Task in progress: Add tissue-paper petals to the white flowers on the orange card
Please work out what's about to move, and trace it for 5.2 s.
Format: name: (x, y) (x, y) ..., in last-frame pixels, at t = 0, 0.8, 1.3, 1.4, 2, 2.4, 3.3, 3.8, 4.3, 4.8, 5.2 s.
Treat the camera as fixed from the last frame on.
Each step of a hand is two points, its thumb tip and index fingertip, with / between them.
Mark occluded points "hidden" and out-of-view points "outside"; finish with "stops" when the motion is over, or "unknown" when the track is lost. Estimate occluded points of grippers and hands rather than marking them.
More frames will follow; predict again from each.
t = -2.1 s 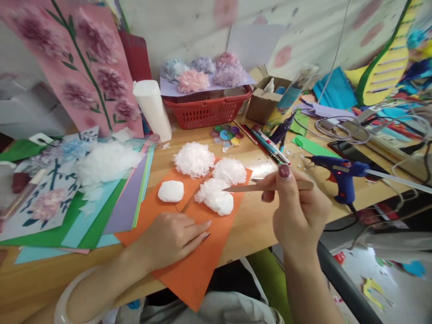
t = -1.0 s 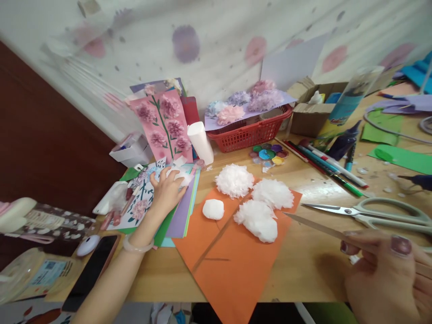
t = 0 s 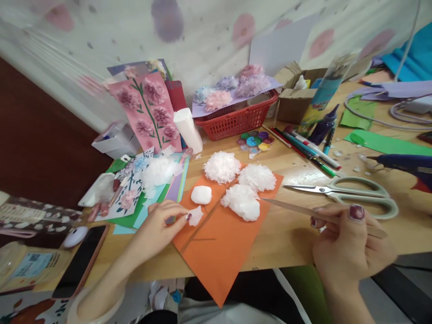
wooden sculpting stick: (324, 217) (319, 216) (306, 239) (296, 229) (275, 205) (260, 197) (261, 193) (293, 191) (310, 205) (294, 219) (297, 226)
small white tissue square: (195, 216) (207, 227) (245, 214) (243, 210) (242, 195) hidden hidden hidden hidden hidden hidden
small white tissue square: hidden (203, 241) (204, 241) (204, 241) (204, 241) (204, 241) (204, 241) (204, 241) (204, 240) (204, 243) (238, 214)
left hand: (187, 215)/(191, 222) (196, 221)/(203, 229) (238, 208)/(243, 215) (240, 203)/(245, 208) (223, 201)/(229, 201) (209, 231)/(214, 222) (205, 234)/(210, 220) (202, 231)/(207, 218) (199, 230)/(196, 238) (200, 232)/(195, 240) (228, 209)/(225, 216)
right hand: (352, 207)/(315, 211) (351, 207)/(314, 215) (329, 231)/(295, 241) (313, 224)/(286, 233) (281, 198)/(264, 203) (264, 191)/(255, 204) (265, 181)/(259, 198) (316, 172)/(289, 192) (335, 189)/(304, 203) (316, 208)/(289, 222) (316, 217)/(286, 228)

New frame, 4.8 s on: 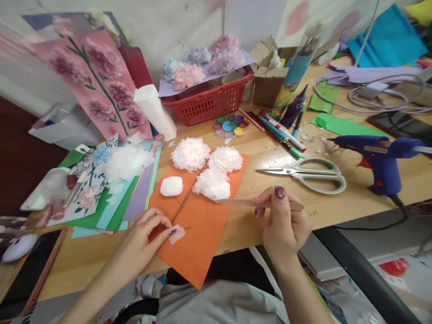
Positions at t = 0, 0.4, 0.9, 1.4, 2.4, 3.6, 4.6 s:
wooden sculpting stick: (260, 203) (261, 210) (251, 194) (233, 187) (238, 185) (259, 184) (224, 196)
small white tissue square: (177, 234) (210, 202) (213, 183) (205, 181) hidden hidden hidden
left hand: (172, 224)/(167, 232) (199, 198)/(197, 205) (207, 178)/(207, 183) (198, 210)/(191, 187) (199, 213)/(194, 191) stops
right hand: (279, 191)/(256, 206) (278, 200)/(252, 213) (260, 188)/(243, 195) (239, 181)/(227, 191) (248, 175)/(230, 188) (279, 168)/(251, 182) (234, 209)/(222, 205)

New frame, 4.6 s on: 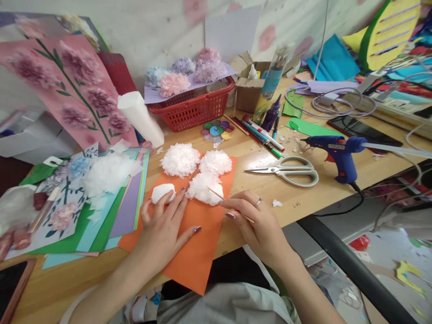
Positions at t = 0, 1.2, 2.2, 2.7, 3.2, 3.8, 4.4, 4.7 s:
wooden sculpting stick: (220, 197) (242, 187) (235, 186) (243, 192) (259, 186) (251, 190) (253, 189) (242, 185)
left hand: (197, 219)/(188, 196) (209, 213)/(210, 197) (194, 196)/(197, 182) (182, 200)/(187, 189) (212, 271)/(206, 230) (162, 268)/(177, 243) (160, 270)/(175, 244) (159, 270)/(174, 242)
right hand: (231, 208)/(219, 206) (243, 184)/(232, 188) (238, 182)/(228, 186) (249, 181)/(237, 189) (267, 178)/(253, 185) (254, 180)/(243, 192) (256, 179)/(244, 190) (245, 178)/(236, 186)

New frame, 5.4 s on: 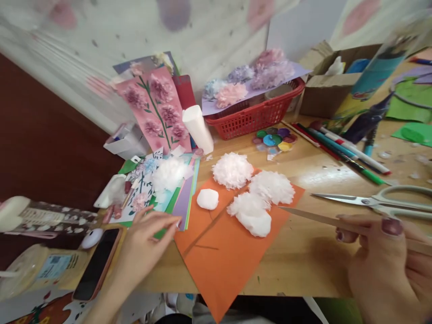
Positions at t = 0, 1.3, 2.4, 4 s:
wooden sculpting stick: (356, 229) (383, 275) (315, 218) (316, 210)
small white tissue square: hidden (282, 225) (275, 209) (274, 208)
left hand: (175, 222)/(182, 223) (267, 220)/(274, 208) (234, 249)/(226, 210) (231, 246)/(223, 210)
right hand: (380, 221)/(338, 222) (399, 263)/(349, 261) (321, 206)/(303, 216) (327, 193)/(303, 207)

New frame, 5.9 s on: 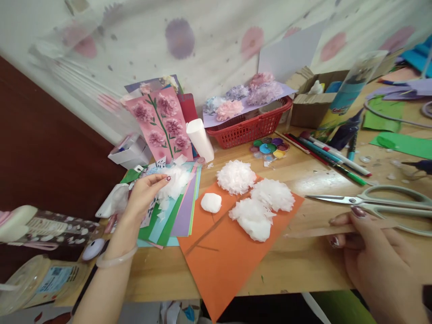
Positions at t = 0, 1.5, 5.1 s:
wooden sculpting stick: (341, 229) (326, 223) hidden
small white tissue square: (170, 179) (278, 227) hidden
left hand: (169, 179)/(168, 179) (266, 218)/(269, 221) unknown
right hand: (346, 202)/(333, 223) (340, 206)/(313, 221) unknown

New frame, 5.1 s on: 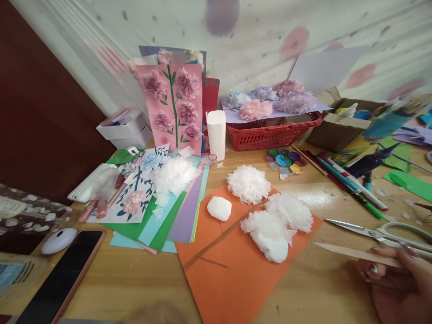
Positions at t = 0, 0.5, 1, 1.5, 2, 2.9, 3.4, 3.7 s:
wooden sculpting stick: hidden (374, 263) (338, 305) (346, 298) (354, 303) (362, 309) (403, 298) (358, 268)
small white tissue square: hidden hidden (244, 254) (287, 293) (284, 289) (287, 292) (286, 268) (299, 249)

